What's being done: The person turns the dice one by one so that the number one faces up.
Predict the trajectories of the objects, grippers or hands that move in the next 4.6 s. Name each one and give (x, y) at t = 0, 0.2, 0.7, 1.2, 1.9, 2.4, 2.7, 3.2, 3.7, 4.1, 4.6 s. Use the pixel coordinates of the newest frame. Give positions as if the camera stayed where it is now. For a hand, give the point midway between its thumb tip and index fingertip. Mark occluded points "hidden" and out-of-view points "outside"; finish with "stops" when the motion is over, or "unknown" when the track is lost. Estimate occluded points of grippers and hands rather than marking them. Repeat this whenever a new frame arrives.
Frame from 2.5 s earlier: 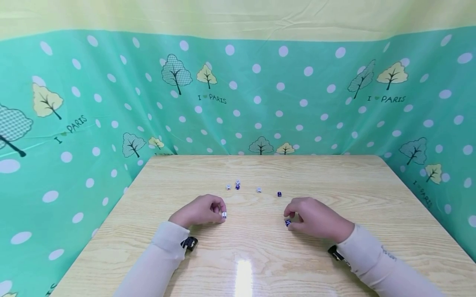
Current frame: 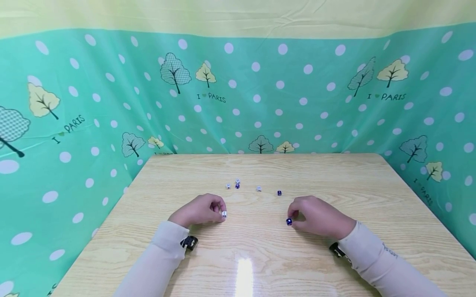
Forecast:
dark blue die: (289, 222) (289, 222) (289, 222) (289, 221) (300, 209) (310, 202) (315, 205) (318, 211) stops
right hand: (289, 225) (290, 225) (289, 225) (287, 226) (298, 213) (309, 207) (314, 208) (317, 215) (314, 216) (313, 215) (294, 201)

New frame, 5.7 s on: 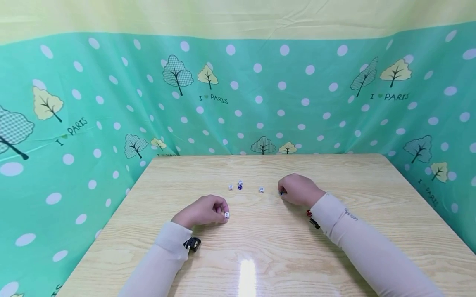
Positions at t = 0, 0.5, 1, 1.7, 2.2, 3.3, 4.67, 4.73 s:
dark blue die: (283, 193) (285, 199) (288, 217) (287, 221) stops
right hand: (280, 198) (283, 204) (286, 223) (286, 227) stops

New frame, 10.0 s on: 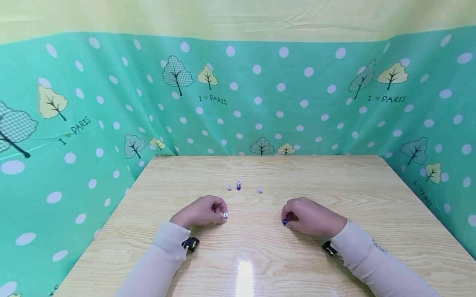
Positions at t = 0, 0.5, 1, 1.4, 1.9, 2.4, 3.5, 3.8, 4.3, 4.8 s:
right hand: (284, 227) (285, 223) (282, 225) (281, 228) (282, 227) (284, 225) (289, 218) (283, 223) (282, 227) (282, 227)

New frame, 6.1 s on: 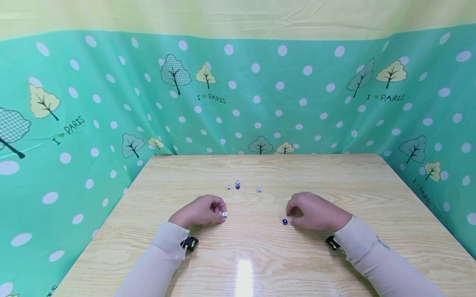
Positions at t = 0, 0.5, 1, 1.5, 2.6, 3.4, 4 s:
dark blue die: (285, 222) (285, 221) (291, 212) (299, 207) (303, 212) stops
right hand: (288, 222) (285, 224) (289, 216) (298, 211) (303, 215) (306, 216) (281, 204)

